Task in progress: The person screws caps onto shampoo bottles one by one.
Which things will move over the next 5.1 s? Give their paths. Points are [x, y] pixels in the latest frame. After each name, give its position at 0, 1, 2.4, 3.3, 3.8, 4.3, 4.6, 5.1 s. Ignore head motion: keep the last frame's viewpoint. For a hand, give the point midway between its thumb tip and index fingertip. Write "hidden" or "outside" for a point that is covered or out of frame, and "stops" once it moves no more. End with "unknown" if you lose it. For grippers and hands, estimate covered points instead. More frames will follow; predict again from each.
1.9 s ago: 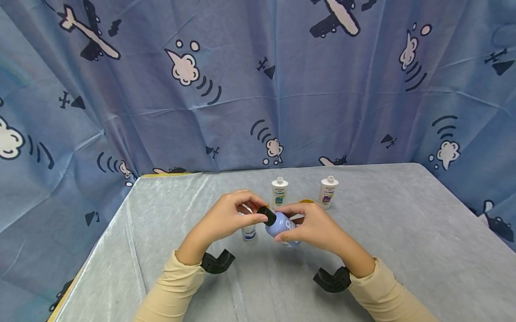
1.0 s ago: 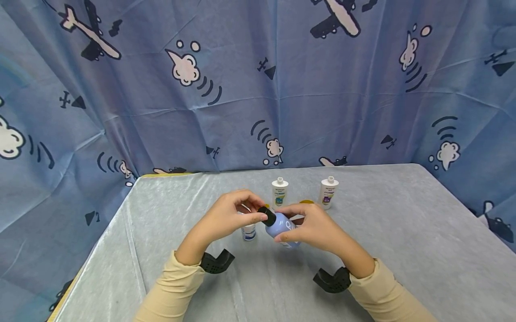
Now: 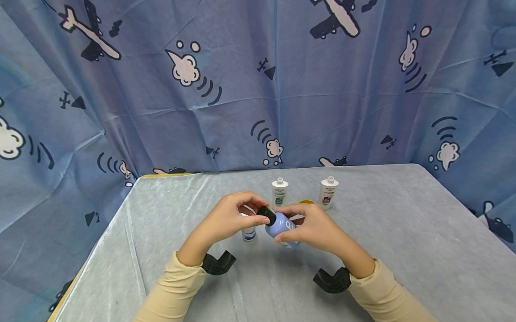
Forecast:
blue shampoo bottle: [282, 229] [281, 222] [232, 201] stops
black bottle cap: [267, 216] [267, 205] [228, 186] stops
left hand: [278, 214] [278, 203] [242, 185] [265, 192] [273, 199] [276, 204] [275, 205] [273, 210]
right hand: [283, 224] [282, 216] [295, 181] [292, 186] [291, 187] [290, 188] stops

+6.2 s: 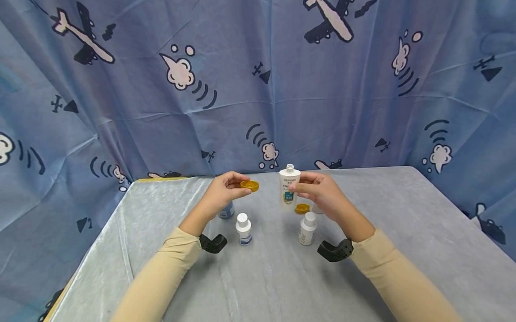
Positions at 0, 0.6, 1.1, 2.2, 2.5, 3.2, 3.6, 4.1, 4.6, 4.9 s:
white shampoo bottle with teal label: [289, 187] [291, 212] [291, 223] [290, 236] stops
yellow oval bottle cap: [250, 185] [255, 195] [259, 203] [266, 218] stops
left hand: [259, 186] [262, 195] [269, 200] [276, 214] [277, 215] [278, 217] [274, 209] [278, 217] [277, 218] [277, 222]
right hand: [296, 183] [295, 203] [293, 215] [286, 229] stops

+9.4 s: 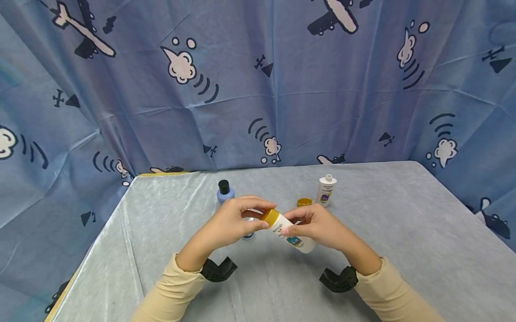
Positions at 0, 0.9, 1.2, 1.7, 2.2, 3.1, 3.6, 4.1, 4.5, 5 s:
white shampoo bottle with teal label: [292, 233] [293, 241] [291, 235] [291, 237] [292, 231] [287, 221] [289, 228] [289, 223] [289, 225] [288, 231]
yellow oval bottle cap: [270, 217] [271, 223] [269, 217] [270, 219] [270, 213] [270, 203] [271, 206] [271, 202] [270, 204] [272, 208]
left hand: [281, 216] [283, 223] [279, 215] [281, 219] [280, 211] [280, 204] [280, 208] [281, 203] [281, 207] [280, 210]
right hand: [288, 227] [291, 232] [288, 227] [289, 229] [289, 224] [286, 215] [288, 219] [287, 217] [286, 219] [288, 223]

